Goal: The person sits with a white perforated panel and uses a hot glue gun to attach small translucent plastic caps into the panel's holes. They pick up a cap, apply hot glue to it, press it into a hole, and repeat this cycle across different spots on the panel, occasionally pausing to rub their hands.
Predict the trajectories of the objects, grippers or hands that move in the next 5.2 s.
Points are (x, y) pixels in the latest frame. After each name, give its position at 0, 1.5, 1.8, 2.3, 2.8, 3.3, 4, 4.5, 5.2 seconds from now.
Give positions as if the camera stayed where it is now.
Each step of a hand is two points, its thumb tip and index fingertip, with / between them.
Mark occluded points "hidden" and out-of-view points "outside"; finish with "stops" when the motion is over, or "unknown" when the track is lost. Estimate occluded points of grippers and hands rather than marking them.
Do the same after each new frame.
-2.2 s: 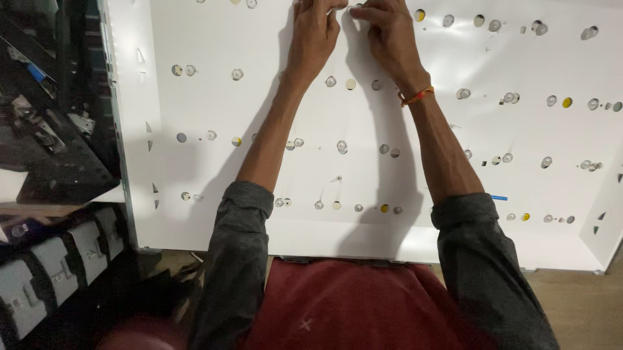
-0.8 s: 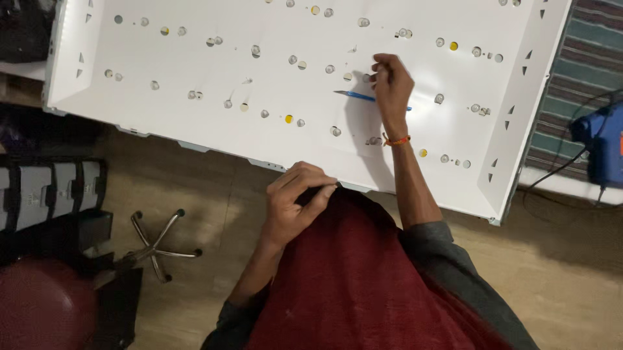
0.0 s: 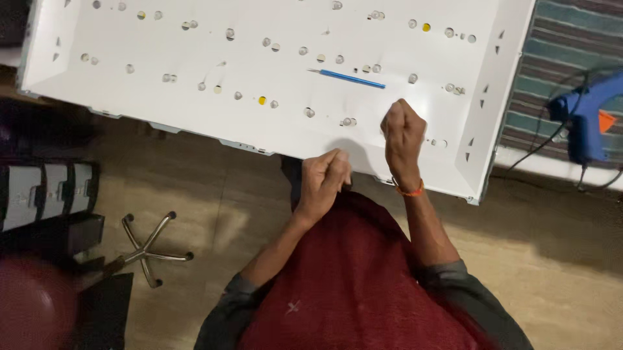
blue hot glue gun: (585, 115) hidden hidden hidden hidden hidden (617, 132) (589, 116) outside
left hand: (348, 154)/(349, 174) (460, 174)/(475, 202) (442, 157)/(464, 180) (448, 159)/(479, 188) (422, 148)/(435, 167) (453, 171)/(456, 182) (506, 186)/(509, 194) (546, 193)/(541, 188) (545, 144)/(552, 125)
right hand: (393, 102)/(392, 126) (521, 263)/(505, 261) (582, 329)/(557, 312) (447, 223)/(447, 194) (497, 254)/(494, 248) (500, 223)/(505, 218) (593, 151)/(589, 161) (541, 132)/(597, 105) outside

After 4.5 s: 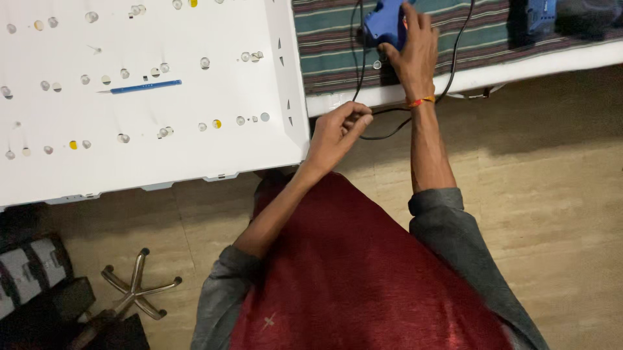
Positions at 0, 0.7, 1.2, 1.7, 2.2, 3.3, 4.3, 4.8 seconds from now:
blue hot glue gun: (386, 21) (510, 72) (542, 111) (485, 103) (417, 133) (419, 147) (422, 154) (419, 153)
small translucent plastic cap: hidden hidden (380, 56) (359, 66) (318, 99) (333, 111) (332, 111) (339, 115)
left hand: (368, 118)/(368, 113) (382, 61)/(378, 39) (382, 69)/(379, 52) (363, 74)/(360, 56) (326, 107)/(316, 91) (342, 123)/(327, 104) (334, 120)/(333, 99) (343, 121)/(340, 106)
right hand: (381, 49)/(408, 2) (472, 105)/(529, 79) (512, 162)/(503, 119) (473, 153)/(465, 111) (409, 171)/(422, 124) (409, 179)/(431, 138) (414, 185)/(436, 141) (413, 185)/(429, 140)

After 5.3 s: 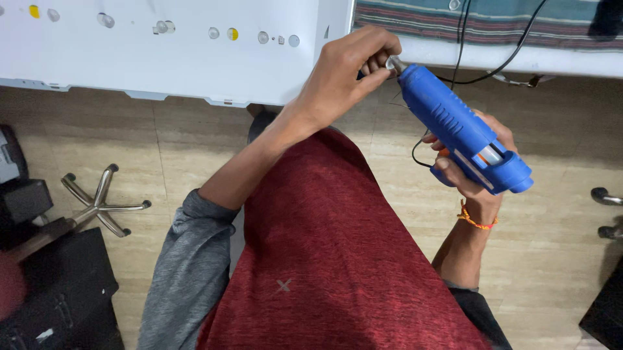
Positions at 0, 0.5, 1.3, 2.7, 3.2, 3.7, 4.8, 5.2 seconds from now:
blue hot glue gun: (458, 129) (455, 130) (463, 138) (450, 134) (450, 134) (455, 137) (539, 36) outside
small translucent plastic cap: (391, 63) (389, 63) (390, 53) (386, 66) (389, 68) (386, 68) (359, 52) (277, 11)
left hand: (393, 71)/(396, 54) (393, 71)/(393, 53) (389, 66)/(394, 37) (376, 69)/(388, 49) (382, 71)/(391, 53) (377, 72)/(395, 51) (352, 54)/(346, 6) (271, 28)/outside
right hand: (437, 159)/(474, 118) (435, 160)/(470, 119) (440, 170)/(483, 130) (429, 166)/(466, 123) (430, 162)/(465, 124) (431, 167)/(471, 126) (494, 51)/(569, 14) outside

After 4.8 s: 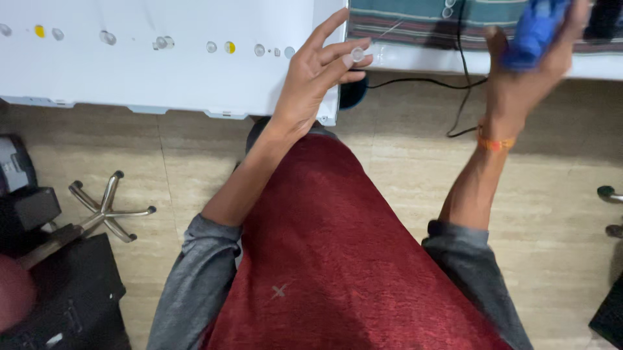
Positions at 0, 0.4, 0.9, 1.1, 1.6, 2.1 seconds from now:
blue hot glue gun: (534, 31) outside outside stops
small translucent plastic cap: (357, 54) (276, 20) (132, 24) (37, 30) outside outside
left hand: (351, 58)/(343, 11) (272, 36)/outside (104, 42)/outside outside outside outside
right hand: (491, 47)/(563, 9) outside (130, 43)/outside (46, 37)/(58, 13) outside outside

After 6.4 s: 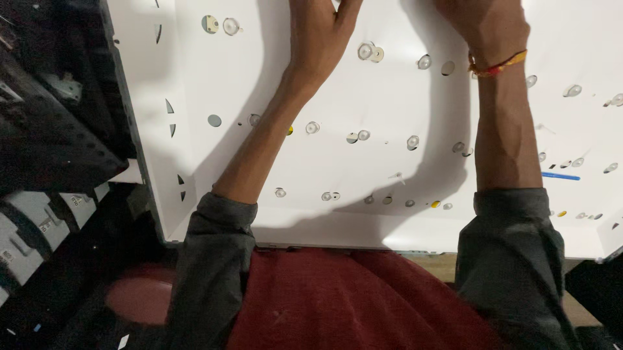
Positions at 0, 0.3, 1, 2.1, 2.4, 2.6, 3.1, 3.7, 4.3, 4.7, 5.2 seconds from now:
left hand: outside/(342, 7) outside (364, 108)/(371, 107) (510, 311)/(533, 278) (539, 340)/(569, 292) (569, 330)/(599, 299) (581, 257)/(553, 263) outside outside outside outside

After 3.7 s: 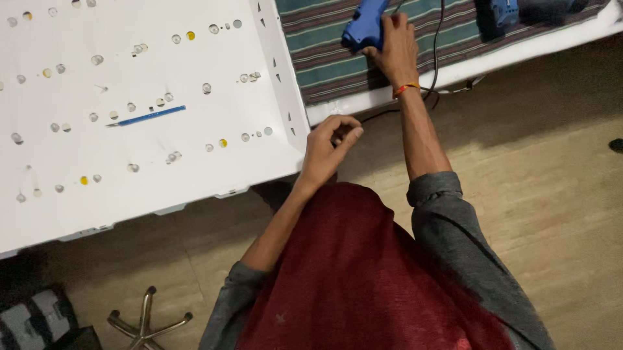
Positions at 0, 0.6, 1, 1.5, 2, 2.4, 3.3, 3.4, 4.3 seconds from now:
blue hot glue gun: (367, 23) (501, 67) (476, 105) (449, 143) (442, 150) (443, 153) (470, 155) (464, 158) (435, 156)
small translucent plastic cap: hidden (370, 61) (364, 68) (361, 108) (367, 118) (369, 119) (366, 116) (363, 119) (341, 121)
left hand: (361, 132)/(357, 128) (379, 63)/(370, 49) (373, 66)/(369, 55) (369, 118)/(361, 101) (377, 130)/(364, 112) (379, 132)/(366, 113) (367, 124)/(366, 108) (364, 124)/(365, 108) (329, 113)/(335, 104)
right hand: (364, 49)/(381, 13) (471, 112)/(466, 79) (455, 138)/(451, 109) (440, 172)/(448, 133) (433, 174)/(450, 137) (435, 176)/(451, 139) (457, 182)/(477, 142) (453, 186)/(479, 146) (428, 184)/(442, 153)

